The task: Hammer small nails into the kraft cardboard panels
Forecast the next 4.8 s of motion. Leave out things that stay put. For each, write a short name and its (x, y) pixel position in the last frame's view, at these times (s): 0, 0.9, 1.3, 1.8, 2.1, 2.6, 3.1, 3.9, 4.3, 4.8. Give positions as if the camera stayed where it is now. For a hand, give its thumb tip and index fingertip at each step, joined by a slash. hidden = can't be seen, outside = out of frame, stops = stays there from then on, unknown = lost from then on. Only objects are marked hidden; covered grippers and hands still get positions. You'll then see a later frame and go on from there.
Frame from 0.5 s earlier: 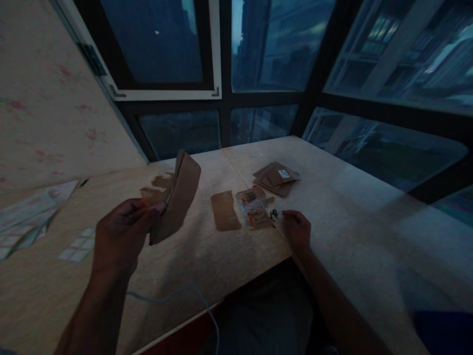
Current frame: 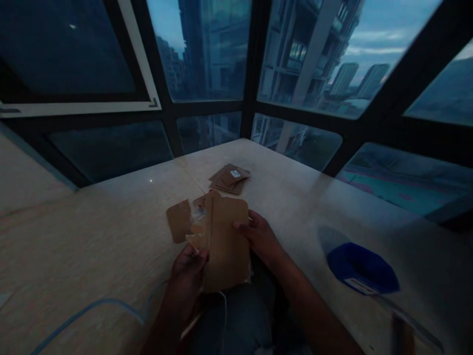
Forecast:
kraft cardboard panel with orange printed side and plastic film: (225, 242) (265, 260) (287, 289) (298, 293) (279, 249) (301, 269) (323, 288) (351, 327) (346, 311) (358, 328)
left hand: (210, 249)/(208, 236) (272, 255)/(263, 241) (294, 274)/(284, 257) (300, 282)/(292, 261) (287, 265)/(272, 240) outside/(317, 281) (307, 289)/(298, 256) (334, 276)/(326, 285) (331, 272)/(313, 257) (348, 267)/(342, 274)
right hand: (236, 223)/(235, 211) (274, 246)/(290, 213) (282, 267)/(279, 236) (290, 329)/(291, 242) (325, 272)/(321, 238) (343, 270)/(317, 260) (355, 281)/(345, 278) (376, 310)/(347, 284) (370, 296)/(355, 276) (390, 304)/(376, 280)

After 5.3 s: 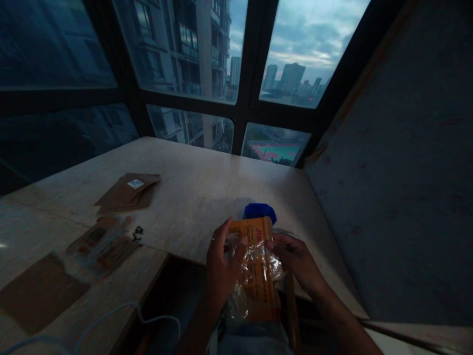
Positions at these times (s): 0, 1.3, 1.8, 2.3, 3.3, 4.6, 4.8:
kraft cardboard panel with orange printed side and plastic film: (253, 268) (251, 261) (257, 261) (263, 224) (261, 226) (270, 226) (276, 219)
left hand: (244, 240)/(232, 221) (212, 240)/(236, 237) (246, 233)/(239, 225) (250, 217)/(240, 201) (249, 215)/(236, 203) (252, 217)/(247, 204) (240, 219)/(246, 206)
right hand: (268, 243)/(263, 240) (270, 252)/(261, 231) (268, 247)/(265, 247) (271, 215)/(272, 206) (264, 212)/(269, 197) (273, 211)/(276, 212) (284, 205)/(281, 208)

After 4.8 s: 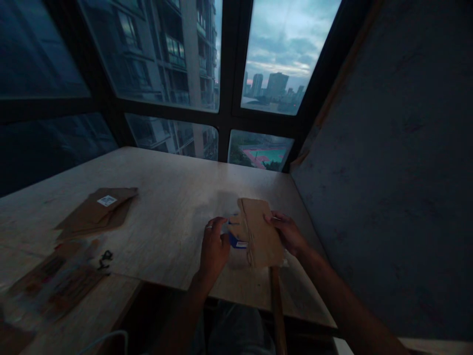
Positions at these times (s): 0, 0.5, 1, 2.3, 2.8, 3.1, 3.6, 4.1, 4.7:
kraft cardboard panel with orange printed side and plastic film: (259, 233) (339, 246) hidden (230, 267) (245, 264) (247, 264) stops
blue plastic container: (237, 238) (244, 227) (230, 234) hidden hidden (226, 239) (224, 249) stops
left hand: (223, 235)/(228, 220) (246, 239)/(250, 241) (218, 235)/(223, 227) (220, 262)/(215, 241) unknown
right hand: (267, 218)/(265, 219) (317, 226)/(297, 226) unknown

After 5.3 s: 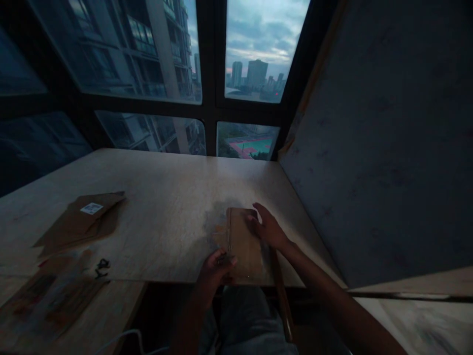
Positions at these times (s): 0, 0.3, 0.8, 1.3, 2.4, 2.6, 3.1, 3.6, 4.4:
kraft cardboard panel with orange printed side and plastic film: (243, 245) (239, 242) (238, 240) (228, 234) (236, 237) (238, 239) (236, 240) (236, 246) (236, 246)
blue plastic container: (225, 238) (225, 238) (225, 238) (247, 234) (255, 234) (255, 234) (255, 234) hidden hidden
left hand: (237, 257)/(232, 253) (233, 257)/(226, 249) (231, 255)/(222, 247) (221, 251)/(215, 243) (230, 252)/(220, 244) (232, 251)/(222, 245) (226, 245)/(221, 246) (227, 254)/(216, 250) (224, 255)/(218, 252)
right hand: (248, 219)/(249, 207) (256, 212)/(252, 209) (255, 221)/(251, 210) (254, 232)/(250, 221) (252, 208)/(253, 205) (252, 210)/(252, 205) (252, 213)/(250, 210) (253, 220)/(253, 216) (248, 222)/(247, 214)

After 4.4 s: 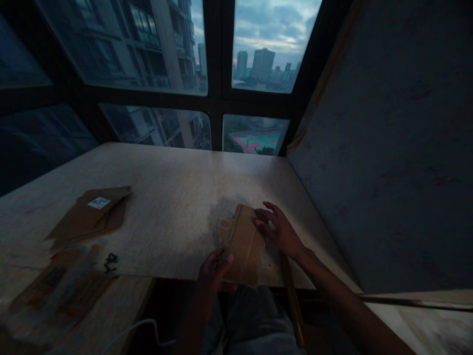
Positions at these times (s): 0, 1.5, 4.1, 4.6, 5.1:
kraft cardboard panel with orange printed side and plastic film: (245, 246) (249, 235) stops
clear plastic nail packet with printed card: (63, 290) (63, 290) outside outside outside
left hand: (233, 254)/(226, 250) (246, 244)/(242, 240) (54, 343)/(50, 332) unknown
right hand: (258, 221)/(255, 212) (247, 219)/(245, 209) unknown

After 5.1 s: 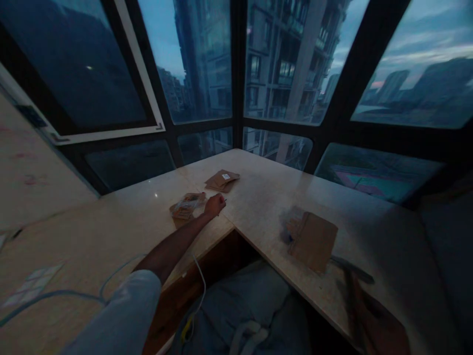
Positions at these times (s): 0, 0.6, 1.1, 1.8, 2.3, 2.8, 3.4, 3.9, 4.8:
kraft cardboard panel with orange printed side and plastic film: (313, 241) (313, 241) (313, 241) (311, 238) (296, 234) (311, 244) (317, 238) (307, 244) (307, 248)
wooden-handled hammer: hidden (360, 319) (378, 324) (344, 278) (321, 260) (342, 280) (350, 274) (334, 284) (334, 285)
small dark nail: (225, 200) (308, 209) (317, 213) (308, 212) (292, 207) (311, 217) (316, 213) (306, 217) (332, 229)
left hand: (229, 199)/(227, 196) (311, 207)/(307, 207) (319, 214)/(318, 215) (309, 213)/(308, 215) (295, 209)/(291, 209) (314, 217)/(312, 219) (317, 214)/(315, 216) (309, 217)/(307, 219) (329, 228)/(334, 232)

